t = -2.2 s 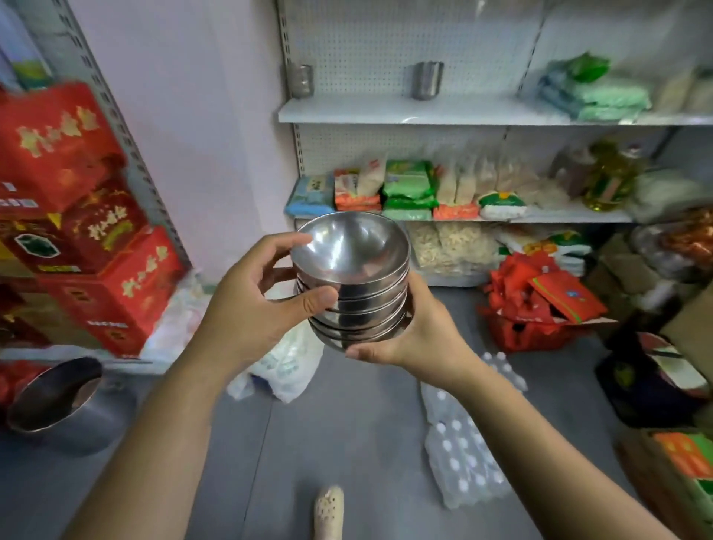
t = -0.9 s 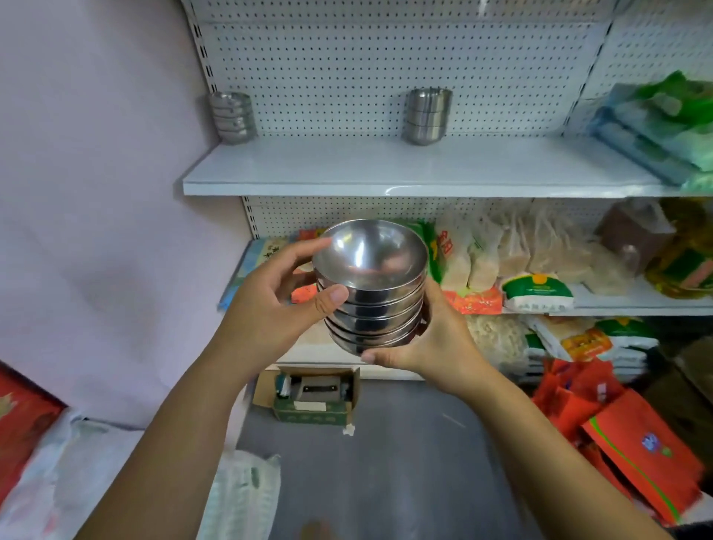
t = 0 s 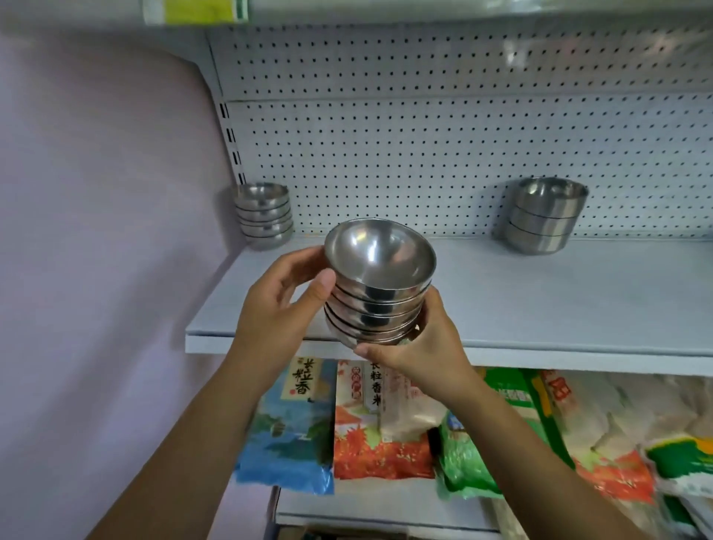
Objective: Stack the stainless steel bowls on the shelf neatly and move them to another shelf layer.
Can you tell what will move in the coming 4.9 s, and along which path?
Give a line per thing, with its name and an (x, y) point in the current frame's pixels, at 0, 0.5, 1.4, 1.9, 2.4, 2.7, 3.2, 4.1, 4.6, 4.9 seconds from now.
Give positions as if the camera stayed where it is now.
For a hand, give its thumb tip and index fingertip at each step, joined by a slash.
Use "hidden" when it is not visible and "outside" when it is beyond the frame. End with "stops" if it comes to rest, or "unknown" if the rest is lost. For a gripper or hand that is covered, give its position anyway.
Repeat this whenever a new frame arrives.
stack of small steel bowls: (379, 281) (336, 251) (319, 209) (320, 205) (321, 211) (321, 211) hidden hidden hidden hidden
left hand: (333, 275)/(327, 248) (304, 259)/(302, 248) (274, 281)/(263, 289) (273, 283)/(263, 289) (289, 294)/(280, 292) (319, 337)/(311, 322) outside unknown
right hand: (356, 352)/(398, 283) (327, 311)/(358, 263) (309, 248)/(340, 218) (309, 241)/(342, 212) (348, 299)/(357, 273) (379, 350)/(383, 322) outside/(410, 527) outside unknown

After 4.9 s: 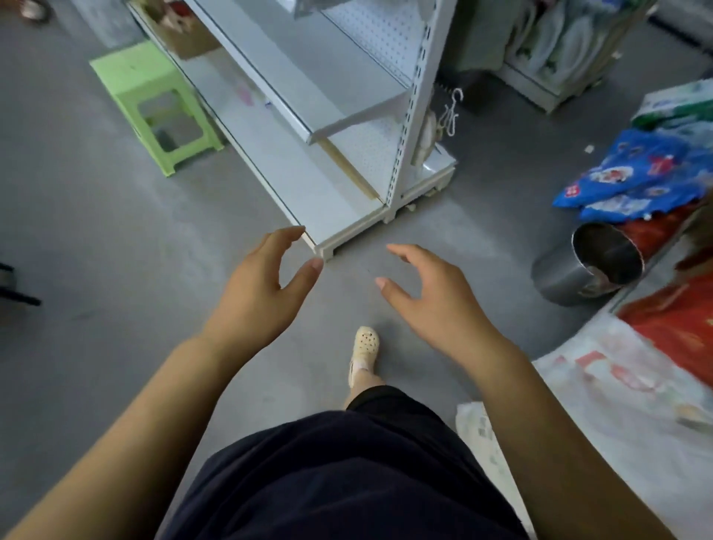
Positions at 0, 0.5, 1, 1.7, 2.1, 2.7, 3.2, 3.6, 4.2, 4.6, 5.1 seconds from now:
left hand: (318, 258)/(303, 227) (250, 51)/(219, 37) outside outside outside outside outside outside outside outside outside
right hand: (381, 280)/(387, 246) (312, 57)/(305, 30) outside outside outside outside outside outside outside outside outside

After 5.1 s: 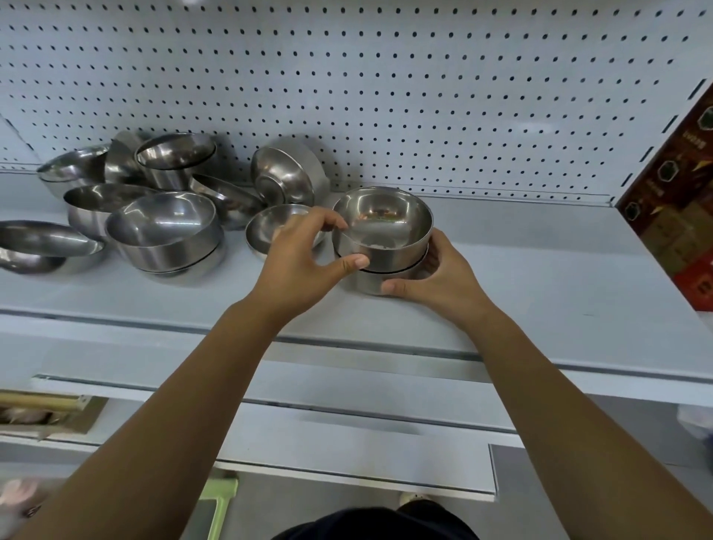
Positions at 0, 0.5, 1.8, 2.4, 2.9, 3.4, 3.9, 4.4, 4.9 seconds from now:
large straight-sided steel bowl: (381, 276) (372, 281) (315, 315) (318, 318) (315, 321) (396, 345) (683, 434) outside outside
large straight-sided steel bowl: (382, 228) (378, 236) (315, 264) (319, 289) (316, 294) (400, 320) (682, 404) outside outside
large straight-sided steel bowl: (164, 229) (164, 229) (190, 198) (311, 238) (311, 237) (407, 256) outside outside hidden
left hand: (365, 259)/(344, 230) (312, 230)/(291, 203) (177, 236)/(152, 230) (278, 276)/(262, 252) (278, 282)/(245, 224) (369, 295)/(347, 232) outside/(697, 290) outside unknown
right hand: (380, 287)/(405, 230) (377, 297)/(396, 247) (314, 333)/(338, 256) (313, 330)/(339, 259) (314, 330)/(341, 260) (398, 359)/(429, 295) (674, 446)/outside outside unknown

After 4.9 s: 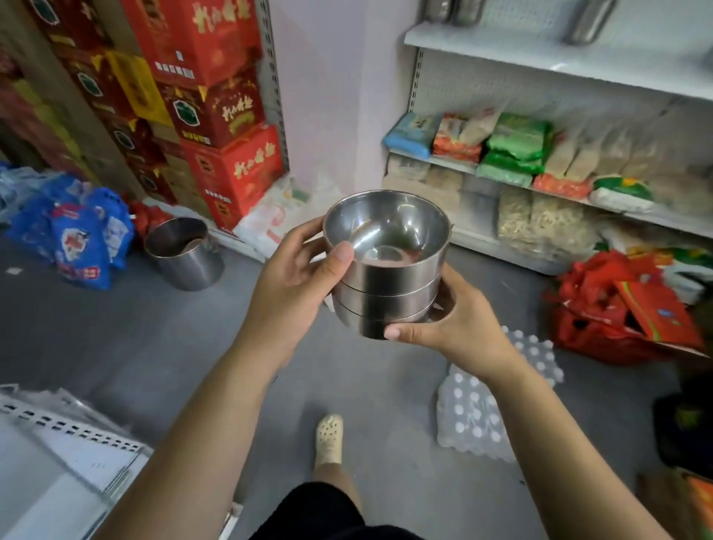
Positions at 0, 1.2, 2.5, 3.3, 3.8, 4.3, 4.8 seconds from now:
large straight-sided steel bowl: (383, 323) (484, 94) (530, 28) (616, 30) (624, 36) stops
large straight-sided steel bowl: (385, 303) (491, 72) (536, 12) (623, 16) (633, 21) stops
large straight-sided steel bowl: (388, 239) (503, 38) outside outside (644, 1) stops
left hand: (350, 245)/(338, 221) (481, 56)/(482, 51) (537, 1)/outside (610, 7)/(614, 5) (615, 23)/(622, 15) (595, 43)/(590, 37) (587, 55)/(577, 54)
right hand: (388, 336)/(407, 270) (481, 118)/(503, 96) (524, 52)/(549, 43) (604, 40)/(631, 30) (610, 48)/(634, 39) (616, 41)/(636, 36) (613, 37)/(636, 37)

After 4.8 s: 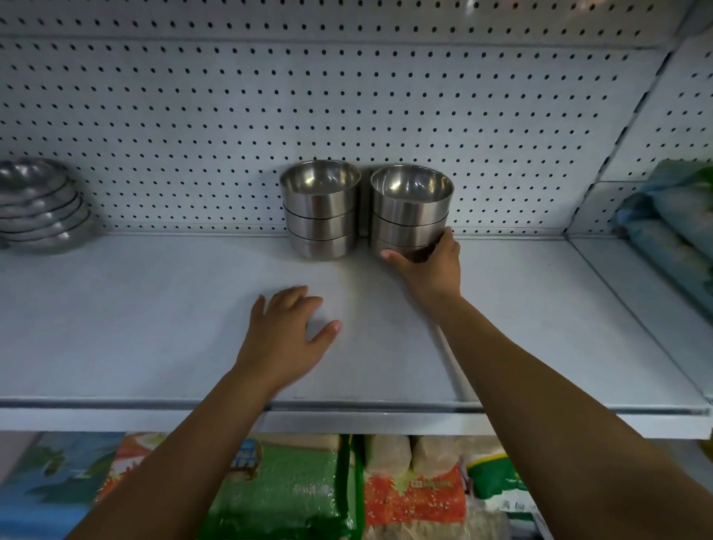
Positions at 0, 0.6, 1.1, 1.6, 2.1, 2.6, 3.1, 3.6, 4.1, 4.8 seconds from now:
left hand: (336, 321)/(321, 297) (335, 316)/(320, 297) (317, 310)/(307, 296) (13, 460)/(27, 434) unknown
right hand: (382, 252)/(432, 230) (385, 247)/(425, 231) (380, 313)/(402, 291) (153, 422)/(175, 385) outside unknown

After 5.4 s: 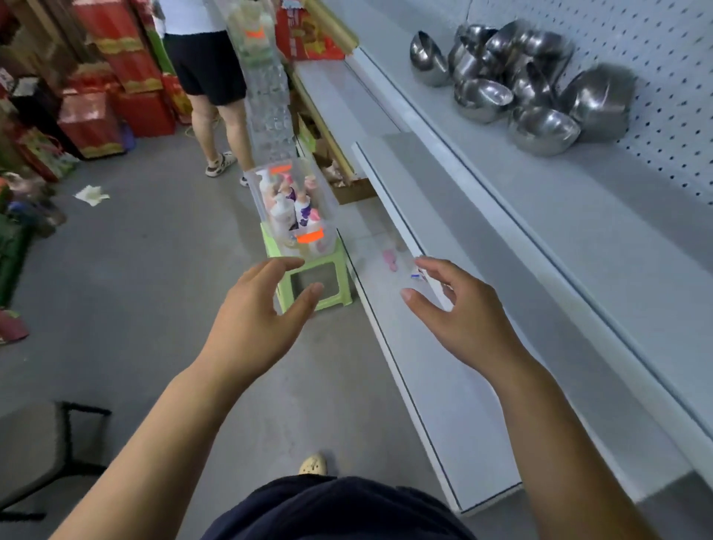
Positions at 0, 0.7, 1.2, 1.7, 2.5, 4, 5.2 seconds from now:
small shallow steel bowl: (544, 130) (544, 130) (544, 130) (538, 131) (515, 93) (465, 93) (466, 93)
small shallow steel bowl: (483, 100) (483, 100) (483, 100) (480, 98) (473, 112) (448, 111) (446, 113)
small shallow steel bowl: (429, 59) (429, 59) (429, 59) (429, 59) (429, 59) (428, 56) (438, 32)
left hand: (317, 285)/(304, 260) (427, 161)/(422, 147) (455, 114)/(445, 89) (468, 80)/(472, 77) (452, 74)/(473, 78) (428, 60)/(417, 26) (423, 32)/(413, 15)
right hand: (407, 289)/(412, 260) (495, 176)/(517, 156) (510, 143)/(551, 128) (501, 123)/(563, 118) (476, 90)/(537, 83) (430, 89)/(489, 81) (444, 79)/(493, 78)

